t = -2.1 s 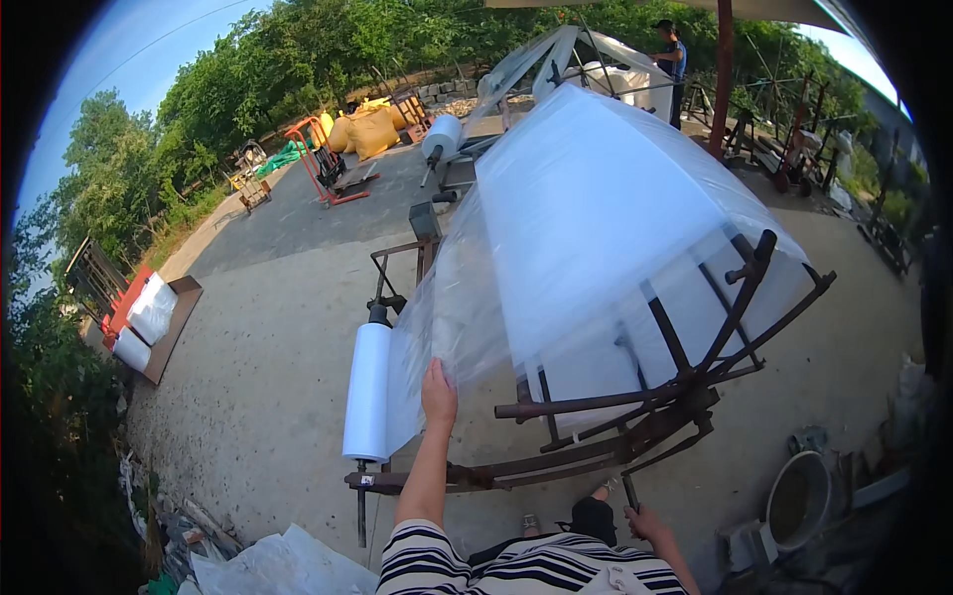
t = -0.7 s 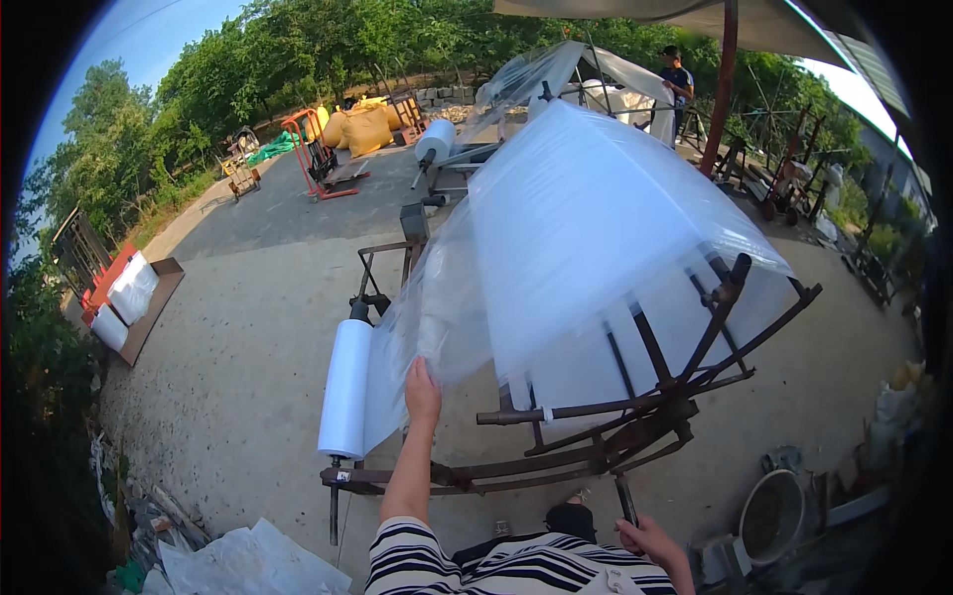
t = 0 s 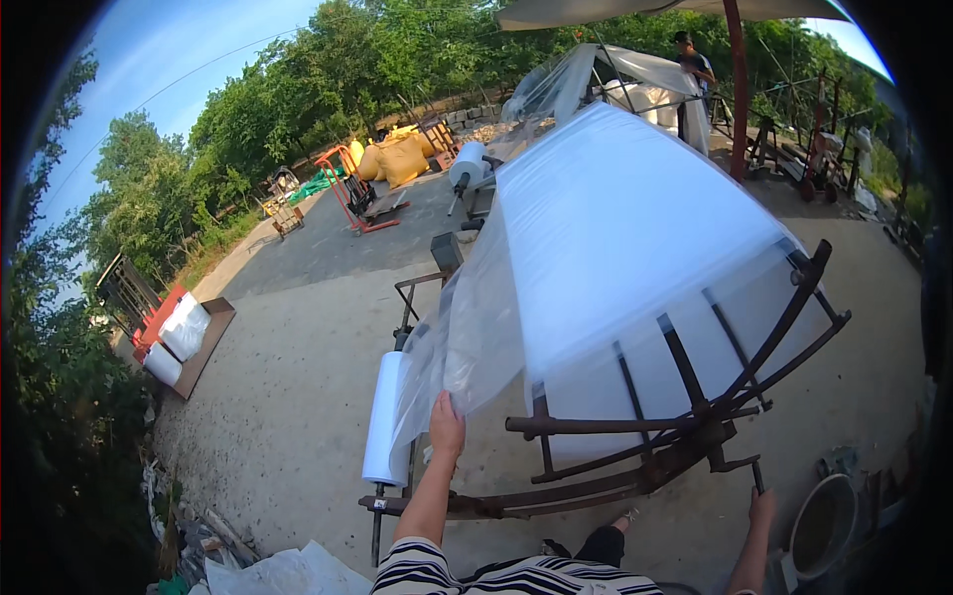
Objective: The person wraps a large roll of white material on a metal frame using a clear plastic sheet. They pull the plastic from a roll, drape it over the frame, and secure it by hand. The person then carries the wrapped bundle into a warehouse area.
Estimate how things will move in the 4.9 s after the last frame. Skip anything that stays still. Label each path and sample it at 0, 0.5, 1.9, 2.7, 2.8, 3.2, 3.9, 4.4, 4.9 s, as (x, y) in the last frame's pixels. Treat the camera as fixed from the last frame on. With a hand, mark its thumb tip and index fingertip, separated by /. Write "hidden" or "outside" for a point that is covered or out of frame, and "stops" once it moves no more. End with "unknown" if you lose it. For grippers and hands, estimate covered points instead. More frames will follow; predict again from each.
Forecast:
translucent plastic sheet: (603, 253) (588, 258) (609, 255) (591, 259) (602, 251) (599, 253) (584, 261) (587, 254) (593, 255)
left hand: (456, 410)/(446, 393) (464, 409)/(451, 391) (500, 390)/(497, 366) (454, 394)/(448, 378) (455, 394)/(450, 379) (462, 385)/(456, 373) (463, 388)/(458, 382) (461, 368)/(456, 363) (488, 366)/(488, 358)
right hand: (755, 491)/(765, 495) (641, 559)/(648, 565) (704, 553)/(710, 550) (709, 514)/(717, 518) (675, 528)/(681, 535) (676, 555)/(678, 564) (774, 481)/(783, 485) (637, 544)/(639, 555) (789, 505)/(797, 506)

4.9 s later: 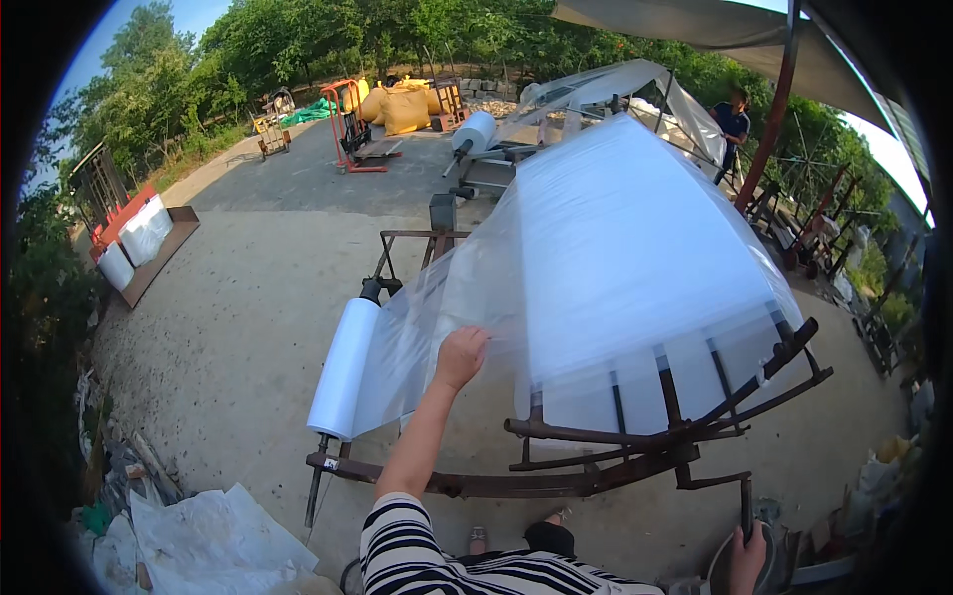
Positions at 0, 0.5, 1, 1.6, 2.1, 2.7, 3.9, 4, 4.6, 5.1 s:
translucent plastic sheet: (610, 260) (602, 264) (601, 269) (617, 259) (624, 264) (622, 259) (622, 262) (630, 271) (610, 265) (594, 259)
left hand: (477, 341)/(480, 334) (454, 360)/(455, 345) (442, 362)/(436, 341) (442, 366)/(438, 347) (436, 368)/(432, 348) stops
right hand: (742, 528)/(748, 531) (723, 511)/(732, 513) (594, 543)/(597, 550) (746, 527)/(753, 525) (683, 522)/(690, 527) (645, 563)/(641, 574) (635, 564)/(633, 575) (662, 560)/(659, 571) (708, 519)/(715, 521) (588, 550)/(591, 557)

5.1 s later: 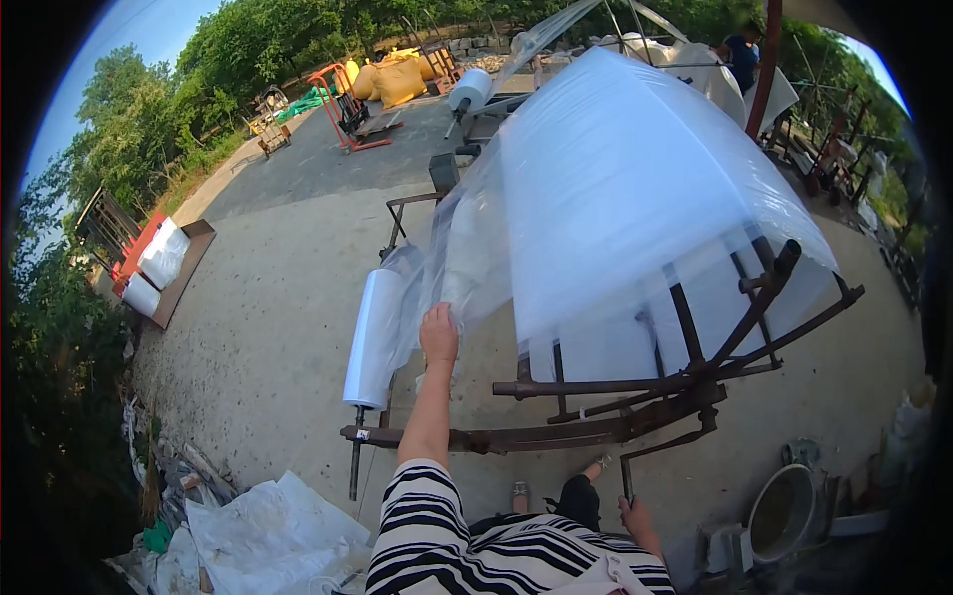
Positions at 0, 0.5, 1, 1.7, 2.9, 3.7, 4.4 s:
translucent plastic sheet: (603, 193) (623, 200) (585, 218) (631, 187) (773, 226) (718, 195) (757, 173)
rusty metal winding reel with crank: (670, 305) (660, 305) (651, 310) (700, 293) (806, 316) (766, 276) (804, 169)
left hand: (455, 318)/(454, 304) (464, 309)/(460, 300) (462, 338)/(457, 310) (456, 343)/(449, 319) (765, 445)/(761, 450) (755, 445)/(745, 451) (815, 277)/(811, 276)
right hand: (624, 502)/(629, 509) (706, 509)/(706, 516) (803, 462)/(802, 462) (780, 468)/(778, 476) (798, 474)/(788, 477) (846, 360)/(840, 362) (787, 198)/(778, 181)

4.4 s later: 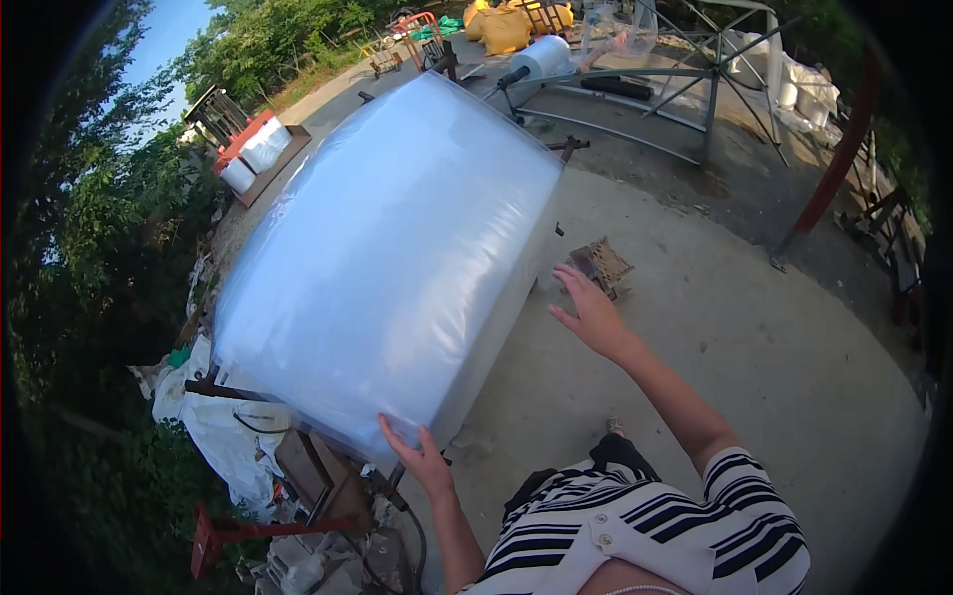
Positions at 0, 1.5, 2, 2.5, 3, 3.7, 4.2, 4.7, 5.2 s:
translucent plastic sheet: (387, 260) (389, 244) (386, 252) (397, 240) (401, 242) (432, 181) (398, 263) (384, 241) (381, 295)
rusty metal winding reel with crank: (387, 283) (396, 221) (396, 221) (396, 221) (416, 250) (411, 246) (444, 324) stops
metal cleaver: (590, 269) (590, 269) (590, 269) (590, 269) (590, 269) (590, 269) (590, 269) (586, 274) (599, 234)
left hand: (418, 430)/(390, 419) (510, 322)/(485, 305) (450, 385)/(434, 384) (516, 349)/(488, 337) (537, 351)/(549, 357) (380, 226)/(363, 223) (313, 281)/(291, 281) (331, 214)/(313, 208) (301, 234)/(274, 231)
right hand: (553, 308)/(560, 274) (500, 332)/(491, 322) (489, 251)/(468, 250) (483, 297)/(465, 303) (556, 124)/(565, 132) (571, 161)/(574, 167) (609, 229)/(607, 236) (601, 299)/(605, 291) (616, 252)/(617, 258)

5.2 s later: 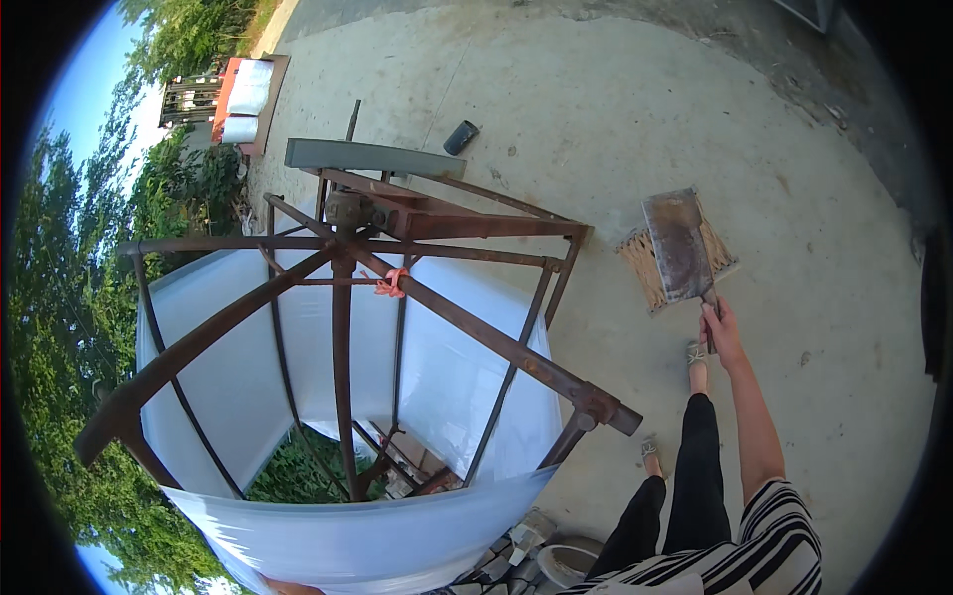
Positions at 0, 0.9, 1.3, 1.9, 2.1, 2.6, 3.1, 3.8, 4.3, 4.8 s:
translucent plastic sheet: (350, 476) (332, 471) (336, 485) (350, 531) (352, 547) (364, 559) (351, 568) (327, 492) (321, 440) (258, 513)
metal cleaver: (681, 253) (592, 452) (569, 486) (510, 536) (497, 556) (473, 574) (450, 585) (649, 445) (665, 272) (665, 272)
left hand: (258, 556)/(243, 551) (268, 535)/(250, 537) (270, 541)/(250, 539) (258, 536)/(243, 530) (262, 530)/(235, 526) (251, 527)/(240, 523) (247, 543)/(247, 537) (239, 507)/(244, 508) (260, 551)/(252, 541) (299, 549)/(275, 549)
right hand: (706, 302)/(706, 307) (675, 509)/(688, 488) (633, 518)/(647, 501) (536, 546)/(548, 535) (517, 563)/(529, 553) (486, 578)/(499, 572) (471, 594)/(472, 584) (709, 459)/(712, 438) (749, 264)/(750, 239) (320, 510)/(301, 454)

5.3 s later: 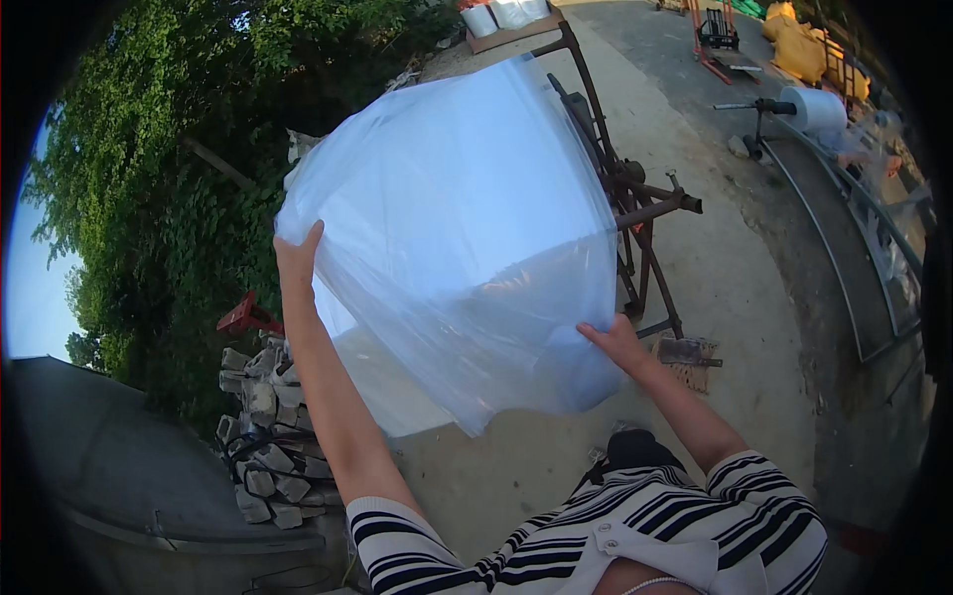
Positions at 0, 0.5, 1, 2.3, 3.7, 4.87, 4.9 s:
translucent plastic sheet: (454, 245) (442, 236) (422, 249) (426, 251) (431, 257) (463, 251) (462, 255)
large metal clip: hidden hidden hidden hidden (559, 302) (636, 110) (636, 111)
left hand: (325, 218)/(309, 215) (526, 369)/(509, 354) (344, 431)/(343, 416) (420, 481)/(417, 474) (518, 331)/(521, 310) (470, 504)/(470, 487) (469, 508)/(469, 490)
right hand: (588, 326)/(593, 322) (538, 410)/(537, 402) (565, 326)/(559, 302) (454, 379)/(460, 371) (565, 309)/(561, 287) (647, 122)/(650, 149) (646, 120)/(651, 146)

